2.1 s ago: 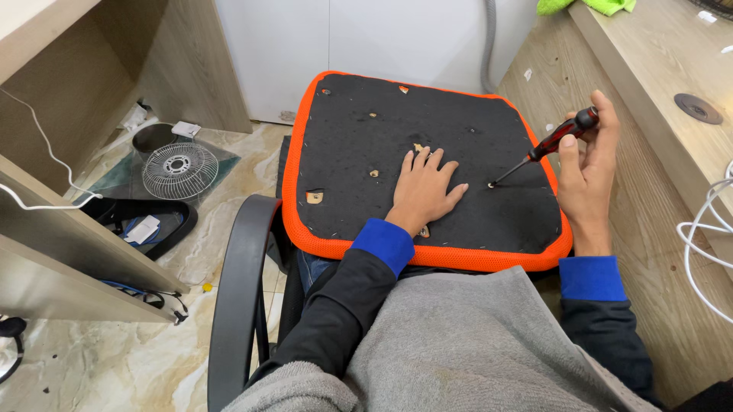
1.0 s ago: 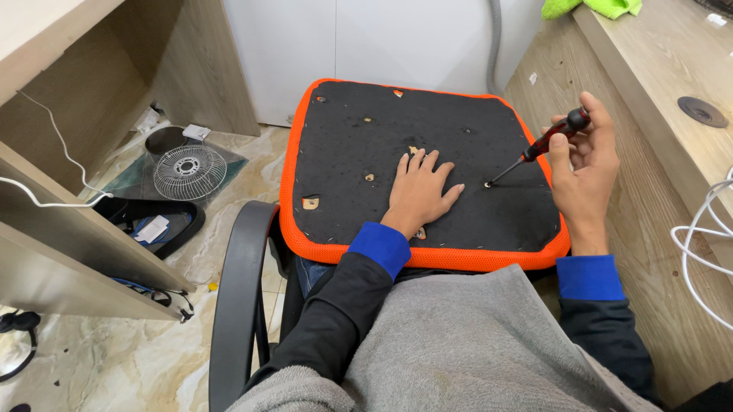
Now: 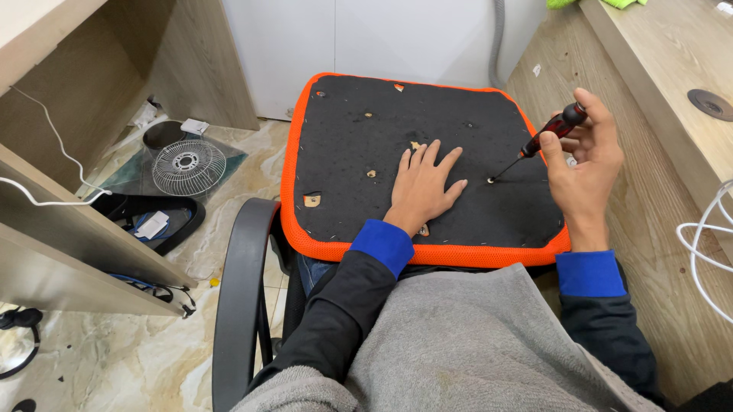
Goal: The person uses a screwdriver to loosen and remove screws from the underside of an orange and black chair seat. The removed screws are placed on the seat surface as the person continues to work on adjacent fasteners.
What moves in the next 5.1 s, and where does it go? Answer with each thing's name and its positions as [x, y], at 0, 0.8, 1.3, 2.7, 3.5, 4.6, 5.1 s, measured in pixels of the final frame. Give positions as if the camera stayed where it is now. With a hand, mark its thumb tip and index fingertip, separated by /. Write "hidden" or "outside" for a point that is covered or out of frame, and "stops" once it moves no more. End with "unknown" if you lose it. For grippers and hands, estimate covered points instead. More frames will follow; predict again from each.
left hand: [463, 183]/[457, 148] [480, 199]/[451, 154] [478, 196]/[450, 156] [450, 183]/[436, 154] stops
right hand: [545, 133]/[578, 94] [572, 131]/[592, 96] [557, 133]/[577, 97] [569, 139]/[584, 102] [553, 125]/[580, 101] [574, 130]/[594, 96] [564, 135]/[589, 96]

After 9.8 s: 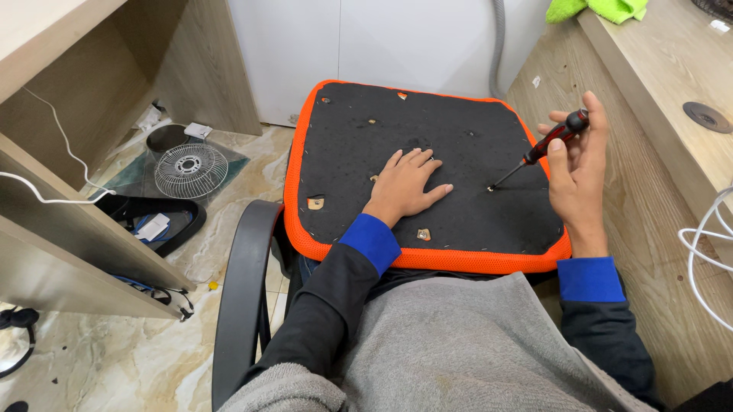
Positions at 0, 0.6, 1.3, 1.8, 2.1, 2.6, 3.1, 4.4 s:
right hand: [556, 142]/[586, 100] [550, 138]/[578, 104] [546, 134]/[571, 108] [545, 140]/[578, 110] [548, 142]/[580, 109] [554, 140]/[577, 109] [539, 144]/[563, 108] [564, 137]/[586, 105]

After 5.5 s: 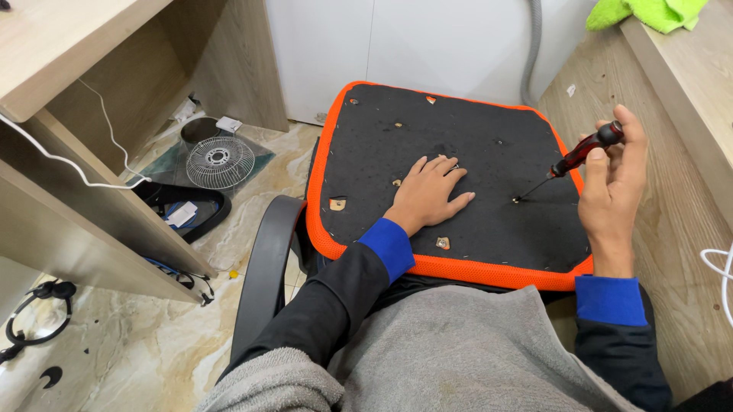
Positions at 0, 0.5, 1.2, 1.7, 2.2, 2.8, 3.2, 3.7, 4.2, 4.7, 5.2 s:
right hand: [595, 149]/[620, 111] [601, 156]/[632, 116] [601, 153]/[639, 121] [594, 151]/[636, 118] [598, 155]/[636, 126] [587, 152]/[625, 120] [578, 152]/[623, 122] [575, 154]/[606, 127] [595, 152]/[628, 122] [594, 153]/[626, 124] [585, 150]/[620, 123]

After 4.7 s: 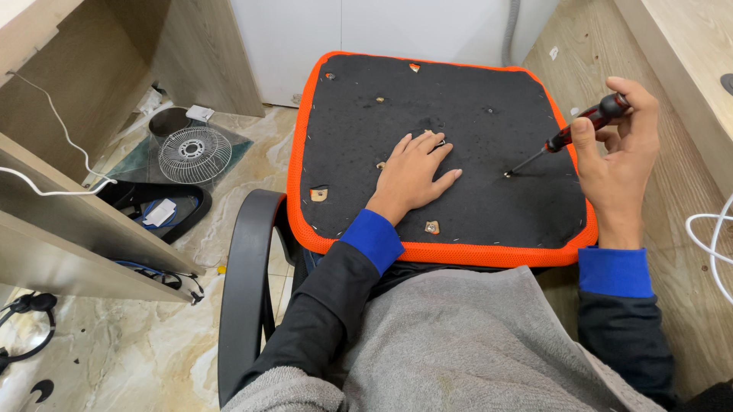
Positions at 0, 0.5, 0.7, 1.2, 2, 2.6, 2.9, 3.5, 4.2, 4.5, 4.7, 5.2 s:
right hand: [578, 118]/[611, 83] [569, 116]/[605, 83] [591, 119]/[612, 80] [582, 113]/[607, 73] [573, 111]/[612, 77] [583, 116]/[621, 83] [593, 117]/[628, 74] [576, 118]/[615, 82] [592, 120]/[622, 79] [580, 119]/[612, 86] [586, 117]/[612, 80] [580, 120]/[607, 85]

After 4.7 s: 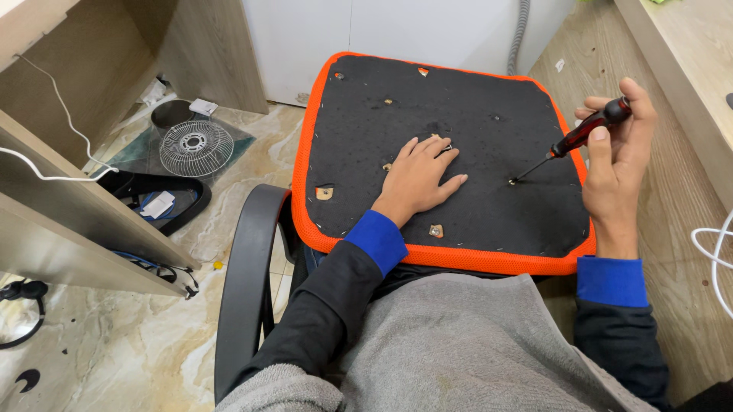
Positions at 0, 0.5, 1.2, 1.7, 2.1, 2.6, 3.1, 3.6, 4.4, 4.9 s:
right hand: [594, 129]/[622, 94] [588, 132]/[617, 98] [596, 131]/[633, 95] [594, 130]/[632, 94] [594, 130]/[624, 88] [594, 129]/[628, 86] [590, 124]/[621, 88] [589, 123]/[626, 81] [574, 125]/[620, 88] [578, 122]/[617, 90]

